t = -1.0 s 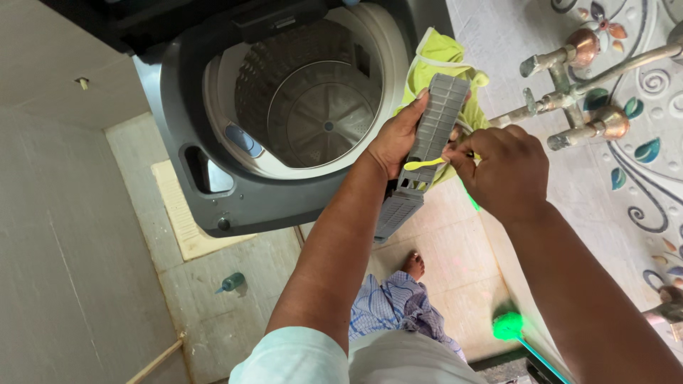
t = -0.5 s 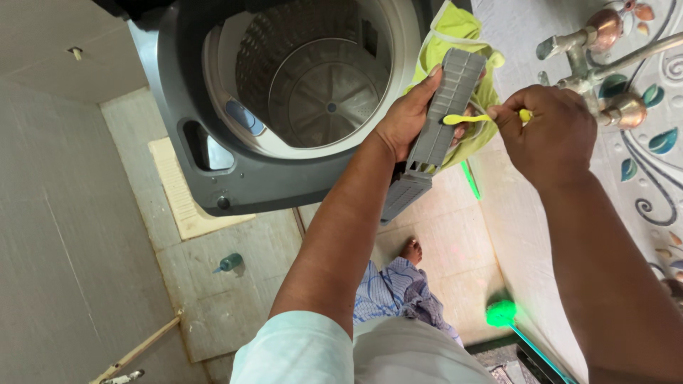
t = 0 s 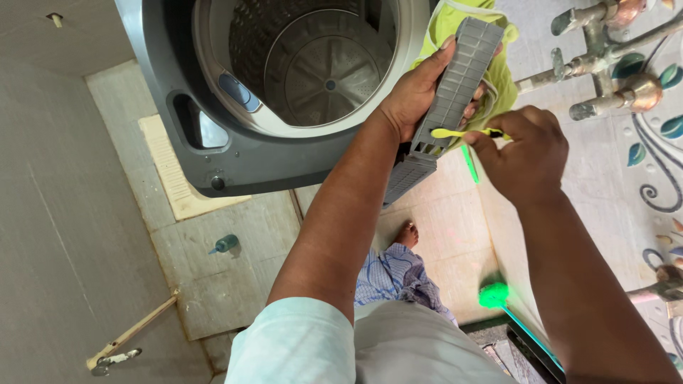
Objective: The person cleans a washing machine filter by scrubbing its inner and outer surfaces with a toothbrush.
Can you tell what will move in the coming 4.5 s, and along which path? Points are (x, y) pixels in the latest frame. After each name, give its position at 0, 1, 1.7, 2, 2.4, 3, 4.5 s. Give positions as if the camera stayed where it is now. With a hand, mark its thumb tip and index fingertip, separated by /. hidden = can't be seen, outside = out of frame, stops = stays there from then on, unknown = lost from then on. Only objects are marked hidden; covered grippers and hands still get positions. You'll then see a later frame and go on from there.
yellow toothbrush: (473, 134) (477, 147) (465, 144) (448, 145) (469, 148) (466, 151) (465, 158)
left hand: (449, 37)/(495, 52) (444, 38)/(497, 53) (442, 36)/(496, 49) (443, 38)/(496, 51) (444, 34)/(500, 49) (446, 34)/(499, 49) (460, 49)/(505, 50)
right hand: (467, 134)/(495, 134) (470, 146)/(488, 150) (462, 146)/(483, 147) (446, 149)/(466, 147) (463, 148)/(484, 150) (465, 147)/(476, 154) (469, 153)/(480, 162)

